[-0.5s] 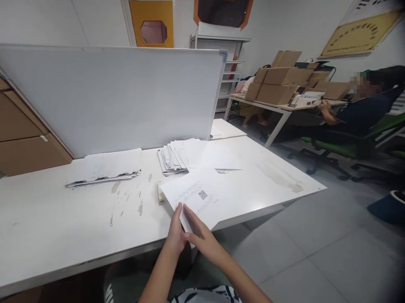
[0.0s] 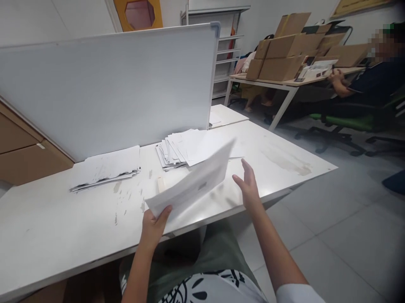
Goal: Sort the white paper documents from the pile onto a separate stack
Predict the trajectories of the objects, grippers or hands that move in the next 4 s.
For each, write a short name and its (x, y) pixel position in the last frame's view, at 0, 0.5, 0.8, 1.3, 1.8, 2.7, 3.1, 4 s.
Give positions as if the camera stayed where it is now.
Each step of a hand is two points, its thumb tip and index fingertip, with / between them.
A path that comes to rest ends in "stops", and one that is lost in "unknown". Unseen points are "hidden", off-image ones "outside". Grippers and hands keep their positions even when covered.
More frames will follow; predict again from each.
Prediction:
white document with QR code: (193, 183) (188, 181) (185, 181) (188, 185) (208, 222) (207, 225) (208, 225) (198, 223)
left hand: (170, 205)/(168, 201) (154, 200)/(153, 198) (154, 202)/(152, 198) (161, 207)/(160, 202) (174, 226)/(174, 217) (177, 224)/(181, 226) (169, 224)/(169, 219) (162, 216)/(154, 207)
right hand: (232, 176)/(239, 161) (227, 179)/(225, 174) (221, 189)/(223, 183) (226, 183)/(226, 181) (235, 195)/(230, 194) (205, 247)/(201, 232) (203, 255)/(197, 241) (154, 184)/(154, 173)

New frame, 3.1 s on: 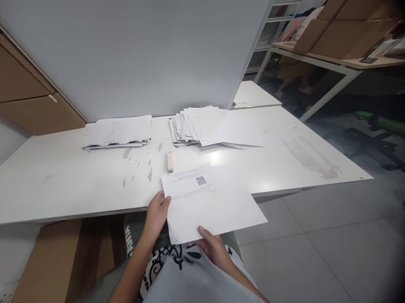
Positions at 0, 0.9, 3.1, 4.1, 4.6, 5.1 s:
white document with QR code: (209, 202) (199, 198) (114, 130) stops
white document with corner QR code and round stamp: (225, 128) (225, 128) (225, 128) (182, 116) hidden hidden
small cream stapler: (170, 162) (170, 162) (183, 165) (186, 168) (151, 157) (139, 152)
left hand: (172, 195)/(172, 190) (165, 186)/(159, 177) (171, 121)/(173, 121) (137, 126)/(142, 135) unknown
right hand: (200, 226)/(195, 214) (162, 155)/(163, 144) (178, 157)/(174, 155) (185, 159)/(177, 157) (151, 163)/(148, 158) (144, 150)/(139, 148)

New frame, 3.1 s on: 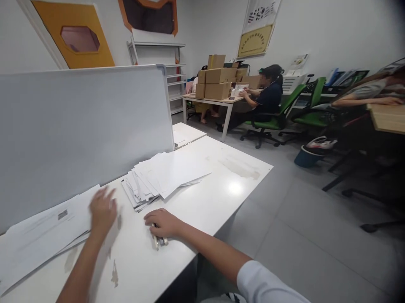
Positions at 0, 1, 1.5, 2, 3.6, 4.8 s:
white document with corner QR code and round stamp: (176, 172) (137, 192) hidden hidden (194, 247) (181, 244)
small cream stapler: (157, 239) (163, 241) (115, 251) (96, 255) (117, 258) (117, 258)
left hand: (129, 194)/(132, 190) (85, 231)/(94, 238) unknown
right hand: (149, 230)/(144, 230) (158, 228)/(148, 231) (117, 257)/(111, 252) (103, 245)/(95, 246) outside/(184, 290) (213, 215)/(213, 217)

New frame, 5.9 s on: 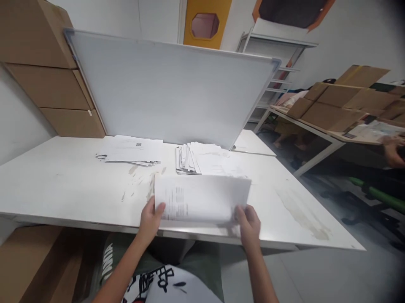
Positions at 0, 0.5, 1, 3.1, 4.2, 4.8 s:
white document with corner QR code and round stamp: (201, 199) (188, 224) (192, 211) (175, 159) (136, 147) (136, 147)
white document with bank logo and stamp: (217, 162) (217, 162) (217, 162) (217, 162) (217, 162) (231, 166)
small cream stapler: (159, 179) (159, 179) (158, 178) (164, 190) (162, 180) (162, 180)
left hand: (163, 201)/(160, 191) (147, 212)/(143, 205) (158, 182)/(157, 174) (165, 177)/(167, 179) (141, 166)/(127, 164) (141, 157)/(124, 156)
right hand: (239, 207)/(238, 209) (221, 219)/(222, 223) (222, 209)/(221, 208) (207, 171)/(208, 168) (165, 167)/(165, 160) (222, 176)/(232, 175)

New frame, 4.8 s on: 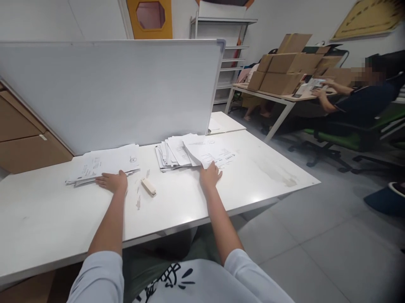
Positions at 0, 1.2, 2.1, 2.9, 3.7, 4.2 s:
white document with bank logo and stamp: (208, 152) (184, 199) (181, 212) (180, 204) (176, 219) (171, 211)
left hand: (120, 171)/(101, 175) (167, 211)/(170, 206) (147, 214)/(146, 209) (143, 207)/(141, 203) (143, 223)/(133, 212) (134, 224)/(123, 216)
right hand: (204, 164)/(212, 160) (176, 253)/(178, 222) (215, 185)/(215, 174) (210, 190)/(207, 188) (220, 211)/(211, 207) (207, 201)/(199, 199)

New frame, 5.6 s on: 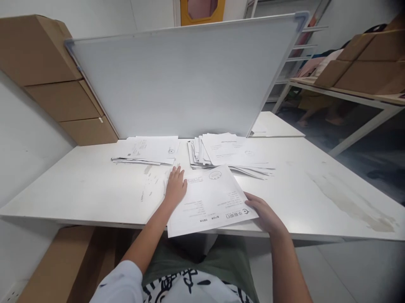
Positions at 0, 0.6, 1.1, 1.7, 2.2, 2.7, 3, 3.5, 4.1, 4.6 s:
white document with bank logo and stamp: (208, 200) (208, 202) (206, 203) (206, 203) (242, 199) (168, 161) (147, 150) (145, 146) stops
white document with title and round stamp: (230, 151) (230, 151) (230, 151) (230, 151) (230, 151) (230, 151) (230, 151) (230, 151) (246, 154) (238, 152)
small cream stapler: (177, 167) (176, 168) (176, 168) (177, 169) (176, 177) (176, 177) (176, 177) (176, 177) (176, 177) hidden
left hand: (185, 179)/(185, 171) (184, 181)/(185, 175) (184, 182)/(186, 175) (185, 182)/(187, 174) (160, 206)/(161, 197) (163, 207)/(162, 198) (162, 207)/(163, 198) (165, 199)/(164, 193) (180, 179)/(184, 175) (185, 183)/(189, 180)
right hand: (244, 202)/(234, 193) (243, 202)/(233, 193) (244, 202)/(235, 194) (243, 202)/(235, 194) (291, 200)/(286, 190) unknown

